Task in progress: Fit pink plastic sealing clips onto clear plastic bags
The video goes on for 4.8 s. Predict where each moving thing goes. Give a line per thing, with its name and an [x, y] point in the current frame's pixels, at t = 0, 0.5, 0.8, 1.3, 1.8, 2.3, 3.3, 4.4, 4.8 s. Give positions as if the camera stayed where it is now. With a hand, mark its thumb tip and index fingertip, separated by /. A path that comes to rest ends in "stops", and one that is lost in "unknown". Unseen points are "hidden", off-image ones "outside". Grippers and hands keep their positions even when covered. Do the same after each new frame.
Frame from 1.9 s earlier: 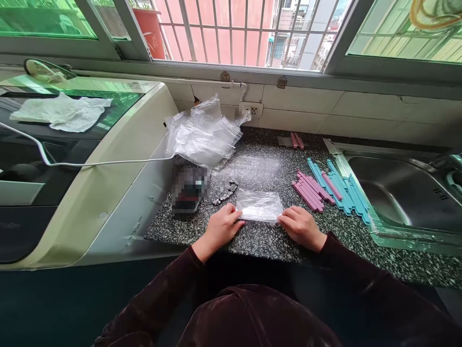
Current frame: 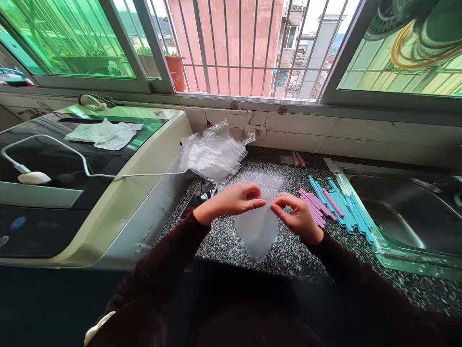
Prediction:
folded clear plastic bag: [257, 229] [263, 218] [269, 219] [263, 224] [269, 217] [261, 212] [261, 216] [257, 219] [256, 220]
pink sealing clip: [333, 202] [333, 202] [333, 202] [333, 202] [333, 202] [333, 202] [320, 190] [265, 201] [266, 203]
left hand: [265, 204]/[256, 205] [265, 196]/[260, 202] [268, 195]/[263, 201] [267, 198]/[261, 204] [271, 211]/[270, 212] [264, 203]/[262, 211] [261, 203]/[264, 199] [260, 203]/[261, 205] [260, 197]/[258, 208]
right hand: [270, 205]/[274, 213] [278, 204]/[278, 204] [284, 199]/[284, 204] [275, 203]/[276, 207] [281, 200]/[282, 204] [331, 197]/[336, 198] [323, 194]/[324, 197] [270, 205]/[271, 207] [268, 207]/[269, 206]

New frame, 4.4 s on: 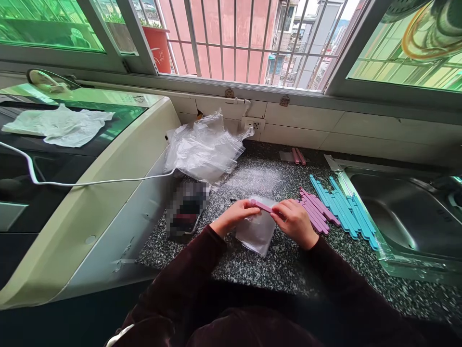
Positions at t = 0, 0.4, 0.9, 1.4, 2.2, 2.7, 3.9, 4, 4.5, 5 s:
left hand: [261, 210]/[262, 211] [262, 203]/[258, 214] [254, 193]/[260, 213] stops
right hand: [272, 212]/[273, 213] [270, 214]/[271, 212] [268, 213]/[269, 213] [271, 214]/[268, 211] [270, 214]/[267, 211] [270, 214]/[267, 211] [271, 212]/[268, 208] [271, 211]/[268, 207] [274, 208]/[271, 203] [281, 205]/[279, 200]

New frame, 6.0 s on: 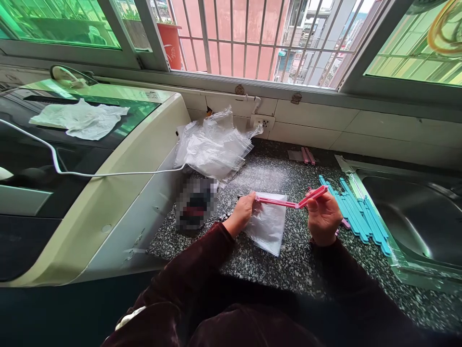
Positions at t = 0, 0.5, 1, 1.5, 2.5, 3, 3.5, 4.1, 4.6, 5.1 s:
left hand: [257, 189]/[260, 202] [252, 185]/[254, 199] [250, 185]/[254, 199] [250, 183]/[251, 197] [260, 192]/[259, 198] [264, 197]/[262, 202] [270, 203]/[268, 208] [268, 200]/[264, 205] [269, 200]/[268, 203] [265, 197]/[260, 201]
right hand: [309, 200]/[309, 197] [318, 200]/[318, 196] [319, 199]/[319, 194] [309, 202]/[311, 196] [293, 204]/[294, 202] [295, 199]/[297, 197] [295, 204]/[296, 201] [291, 207]/[293, 203] [289, 208]/[289, 204] [302, 205]/[303, 198]

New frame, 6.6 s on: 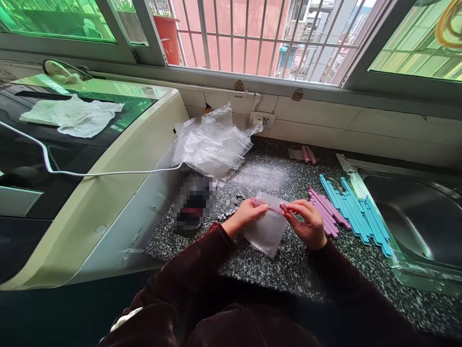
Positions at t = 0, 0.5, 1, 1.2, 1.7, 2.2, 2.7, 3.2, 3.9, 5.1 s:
pink sealing clip: [278, 207] [275, 207] [272, 207] [271, 207] [270, 208] [270, 209] [270, 209] [268, 207] [268, 209] [276, 199]
left hand: [273, 205]/[269, 212] [273, 209]/[270, 214] [275, 211]/[274, 213] [274, 212]/[275, 214] [275, 216]/[275, 211] [273, 206]/[264, 214] [269, 200]/[259, 210] [265, 198]/[257, 208] [266, 200]/[259, 208] [269, 207]/[265, 213]
right hand: [285, 212]/[283, 207] [281, 214]/[277, 209] [278, 213]/[275, 210] [278, 213]/[275, 210] [277, 213]/[274, 210] [276, 213]/[272, 212] [276, 214]/[275, 209] [274, 216]/[275, 221] [273, 217]/[274, 220] [284, 209]/[283, 212]

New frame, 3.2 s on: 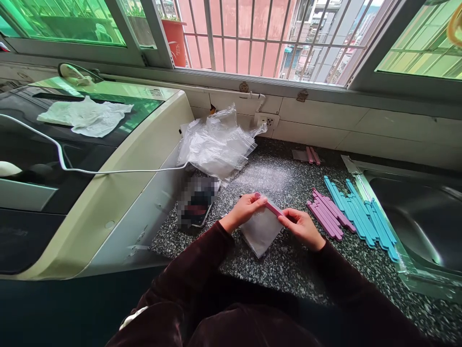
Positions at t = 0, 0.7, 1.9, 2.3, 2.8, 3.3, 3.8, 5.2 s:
folded clear plastic bag: [261, 227] [259, 225] [271, 217] [279, 215] [271, 225] [266, 208] [267, 213] [296, 148]
pink sealing clip: [271, 207] [272, 209] [279, 200] [287, 197] [277, 205] [270, 191] [272, 194] [306, 149]
left hand: [269, 198]/[260, 209] [269, 200]/[262, 208] [273, 207]/[269, 214] [275, 220]/[270, 227] [273, 207]/[268, 209] [262, 191]/[259, 197] [264, 192]/[263, 196] [287, 156]/[281, 145]
right hand: [277, 217]/[279, 222] [276, 218]/[277, 221] [288, 210]/[287, 213] [298, 204]/[296, 206] [288, 210]/[287, 211] [279, 216]/[279, 218] [290, 206]/[291, 201] [305, 155]/[308, 156]

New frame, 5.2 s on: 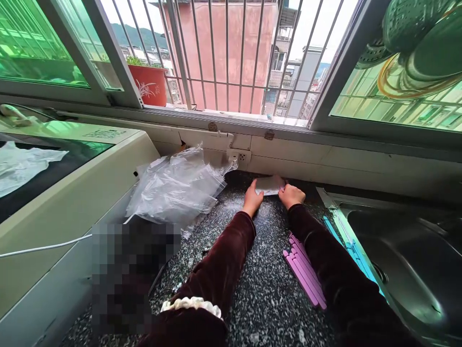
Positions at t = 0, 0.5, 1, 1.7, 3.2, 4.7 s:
pink sealing clip: [282, 183] [277, 185] hidden hidden [289, 213] [289, 213]
loose clear plastic bag: hidden hidden [187, 185] [189, 180] [277, 284] [297, 310]
left hand: [263, 192]/[256, 180] [260, 195]/[258, 189] [210, 167]/[212, 167] [171, 167]/[174, 167] [242, 302]/[241, 299] outside
right hand: [281, 190]/[285, 191] [278, 192]/[281, 187] [243, 176]/[244, 179] [210, 156]/[209, 159] outside outside

